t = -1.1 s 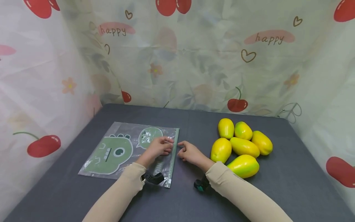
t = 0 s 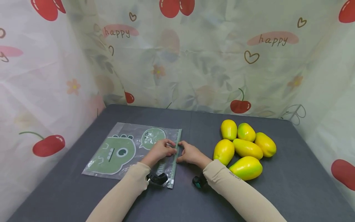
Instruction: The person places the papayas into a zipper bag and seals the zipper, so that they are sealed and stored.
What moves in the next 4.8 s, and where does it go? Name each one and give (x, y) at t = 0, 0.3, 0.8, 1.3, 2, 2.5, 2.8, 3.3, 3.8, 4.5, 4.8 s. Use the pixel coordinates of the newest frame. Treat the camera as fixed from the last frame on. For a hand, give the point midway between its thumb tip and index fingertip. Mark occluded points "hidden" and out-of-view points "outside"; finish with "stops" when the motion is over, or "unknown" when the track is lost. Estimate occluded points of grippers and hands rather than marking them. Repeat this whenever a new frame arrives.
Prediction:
clear zipper bag with green cartoon print: (136, 152) (136, 152) (137, 152) (137, 150) (139, 147) stops
left hand: (176, 147) (177, 147) (176, 147) (173, 140) (166, 125) (159, 121) (157, 121) (164, 124) (170, 127) stops
right hand: (177, 151) (177, 151) (177, 151) (176, 149) (178, 147) (182, 146) (183, 146) (183, 146) (184, 144) (202, 130) (218, 127)

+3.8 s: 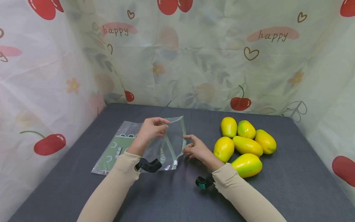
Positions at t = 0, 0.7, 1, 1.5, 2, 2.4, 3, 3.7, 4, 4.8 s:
yellow papaya with green streak: (246, 166) (246, 166) (246, 166) (246, 166) (246, 166) (246, 166) (243, 167) (239, 169) (239, 170) (239, 161)
right hand: (183, 142) (201, 128) (217, 125) (243, 130) (247, 144) (246, 152) (243, 159) (239, 164) (239, 166) (240, 157)

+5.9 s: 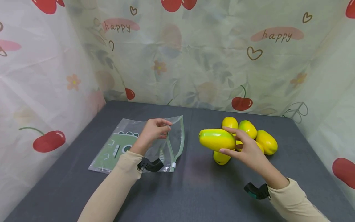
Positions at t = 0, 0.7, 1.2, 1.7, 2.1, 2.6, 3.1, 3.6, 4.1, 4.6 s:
yellow papaya with green streak: (217, 140) (197, 144) (190, 147) (184, 150) (180, 150) (173, 150) (170, 151) (166, 152) (171, 148) (171, 148)
right hand: (220, 138) (200, 142) (191, 144) (187, 145) (184, 146) (181, 147) (180, 151) (179, 153) (188, 145) (216, 130)

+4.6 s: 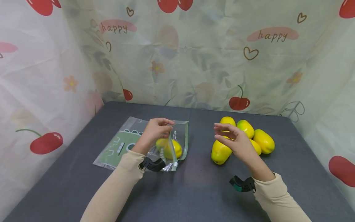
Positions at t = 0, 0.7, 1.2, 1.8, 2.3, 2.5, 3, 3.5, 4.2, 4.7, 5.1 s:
yellow papaya: (221, 151) (221, 151) (220, 150) (211, 150) (210, 149) (210, 149) (211, 142) (207, 142) (194, 153) (189, 152) (186, 151)
right hand: (213, 130) (228, 141) (223, 144) (213, 147) (212, 147) (212, 147) (215, 140) (211, 141) (198, 150) (192, 150) (189, 149)

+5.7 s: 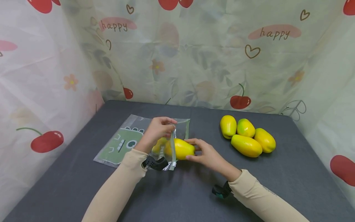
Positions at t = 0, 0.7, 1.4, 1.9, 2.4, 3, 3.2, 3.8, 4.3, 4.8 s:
yellow papaya: (180, 149) (176, 150) (168, 151) (164, 152) (161, 153) (163, 151) stops
right hand: (185, 147) (183, 147) (180, 149) (179, 152) (178, 154) (181, 153) (189, 147) (223, 128) (243, 126) (246, 135)

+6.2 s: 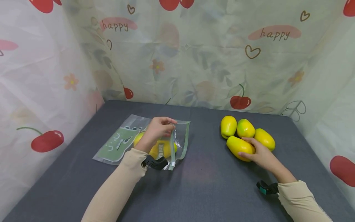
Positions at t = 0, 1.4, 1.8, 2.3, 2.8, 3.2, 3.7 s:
elongated yellow papaya: (241, 149) (229, 137) (218, 139) (208, 144) (196, 150) (189, 153) (185, 152)
right hand: (238, 143) (227, 134) (217, 137) (207, 142) (195, 148) (187, 151) (185, 150)

